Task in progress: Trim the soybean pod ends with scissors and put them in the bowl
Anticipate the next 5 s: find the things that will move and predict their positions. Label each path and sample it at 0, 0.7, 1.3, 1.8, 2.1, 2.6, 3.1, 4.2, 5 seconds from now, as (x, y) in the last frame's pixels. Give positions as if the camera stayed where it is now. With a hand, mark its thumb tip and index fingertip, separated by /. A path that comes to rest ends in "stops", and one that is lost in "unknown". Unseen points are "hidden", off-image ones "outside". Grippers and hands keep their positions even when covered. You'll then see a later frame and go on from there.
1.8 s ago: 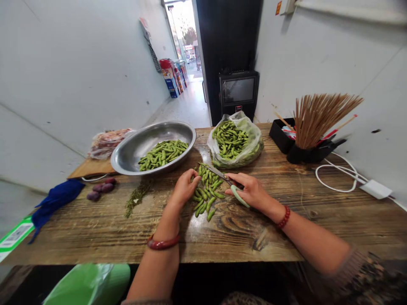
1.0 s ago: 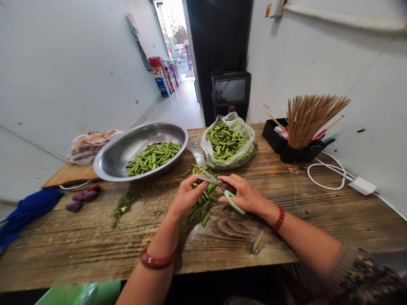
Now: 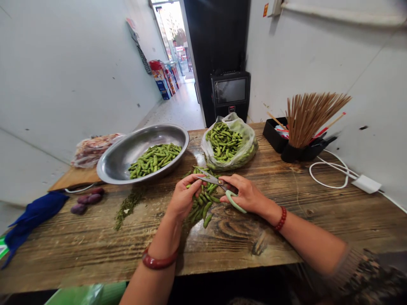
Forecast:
green soybean pod: (193, 184) (193, 185) (179, 186) hidden hidden hidden hidden hidden hidden
left hand: (204, 181)/(206, 177) (207, 184)/(207, 182) (186, 177)/(185, 175) (201, 187)/(201, 182) (198, 184)/(197, 183) (204, 182)/(203, 177) (208, 185)/(210, 183) (202, 180)/(199, 178) (206, 183)/(203, 183)

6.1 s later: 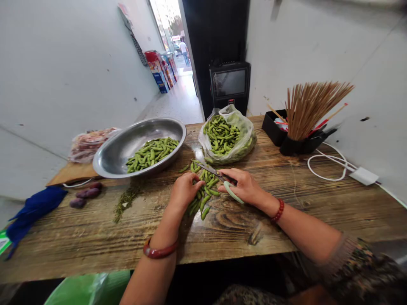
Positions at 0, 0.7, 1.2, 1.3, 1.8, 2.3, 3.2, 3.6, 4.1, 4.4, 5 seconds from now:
green soybean pod: (196, 181) (190, 176) (192, 180) (193, 180) (189, 176) (190, 176) (191, 175) (192, 176) (181, 174) (133, 132) hidden
left hand: (204, 182)/(201, 184) (201, 176)/(198, 175) (208, 181)/(206, 179) (208, 181)/(206, 179) (200, 174)/(196, 173) (199, 174)/(197, 173) (200, 175)/(198, 175) (200, 174)/(197, 175) (186, 163)/(183, 169) (147, 127)/(145, 127) (186, 167)/(187, 169)
right hand: (219, 190)/(218, 175) (219, 191)/(217, 174) (219, 198)/(214, 176) (218, 198)/(215, 177) (219, 190)/(217, 174) (218, 196)/(216, 173) (219, 194)/(216, 176) (218, 193)/(216, 177) (219, 186)/(218, 171) stops

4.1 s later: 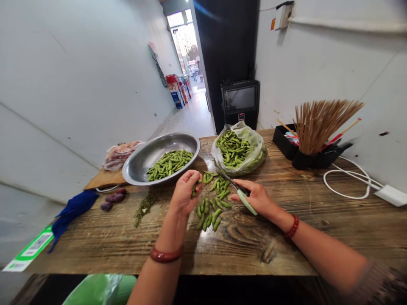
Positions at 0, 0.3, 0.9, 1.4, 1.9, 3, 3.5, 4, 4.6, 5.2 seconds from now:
scissors with pale green handles: (235, 186) (235, 186) (236, 185) (235, 187) (233, 190) stops
green soybean pod: (197, 183) (159, 146) hidden hidden hidden hidden hidden hidden hidden hidden
green soybean pod: hidden hidden (196, 174) (204, 180) (210, 184) (208, 186) (211, 188) (210, 187) (205, 182) (207, 183)
left hand: (202, 173)/(198, 178) (171, 141)/(169, 141) (200, 177)/(201, 179) (208, 180)/(205, 181) (219, 187)/(217, 185) (220, 188)/(217, 187) (222, 191)/(221, 190) (219, 190)/(219, 188) (210, 182)/(208, 180) (213, 183)/(211, 182)
right hand: (231, 197)/(231, 182) (232, 196)/(231, 182) (232, 194)/(232, 180) (231, 197)/(231, 182) (231, 204)/(228, 183) (230, 206)/(227, 184) (228, 208)/(225, 187) (229, 206)/(226, 188) stops

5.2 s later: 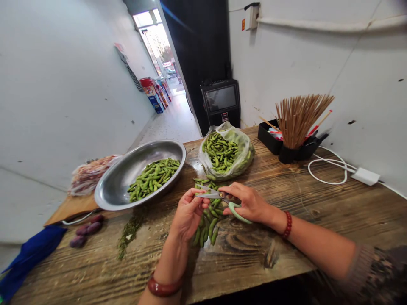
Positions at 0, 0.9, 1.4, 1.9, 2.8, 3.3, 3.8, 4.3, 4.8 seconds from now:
scissors with pale green handles: (225, 199) (231, 189) (228, 190) (228, 194) (226, 201) (226, 201) (229, 191) (225, 200) (226, 198)
green soybean pod: hidden hidden (215, 199) (202, 196) (202, 202) (203, 201) (198, 192) (198, 196) (201, 195)
left hand: (205, 196)/(203, 194) (202, 194)/(202, 193) (218, 205)/(223, 204) (210, 195)/(211, 190) (216, 200)/(217, 200) (216, 201)/(217, 201) (205, 192)/(204, 191) (202, 191)/(200, 193) (208, 192)/(205, 195)
right hand: (224, 214)/(219, 191) (227, 201)/(226, 184) (226, 202)/(223, 186) (227, 208)/(222, 187) (227, 216)/(221, 191) (227, 215)/(220, 192) (226, 208)/(223, 189) (225, 216)/(220, 192) (226, 213)/(221, 192)

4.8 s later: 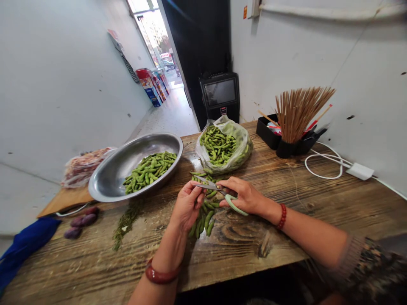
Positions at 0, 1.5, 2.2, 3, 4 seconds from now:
left hand: (204, 185)/(201, 188) (206, 189)/(203, 187) (210, 190)/(210, 187) stops

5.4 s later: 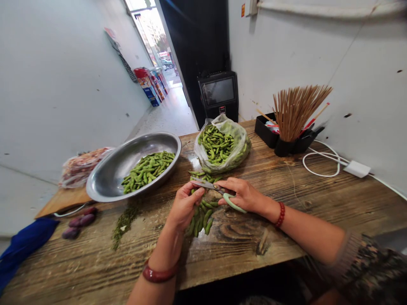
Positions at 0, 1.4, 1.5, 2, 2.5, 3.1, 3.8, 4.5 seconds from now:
left hand: (205, 189)/(204, 186) (204, 189)/(204, 188) (202, 188)/(203, 183) (202, 188)/(201, 187) (203, 186)/(204, 189) (205, 188)/(205, 186) (208, 189)/(210, 193) (205, 189)/(204, 189)

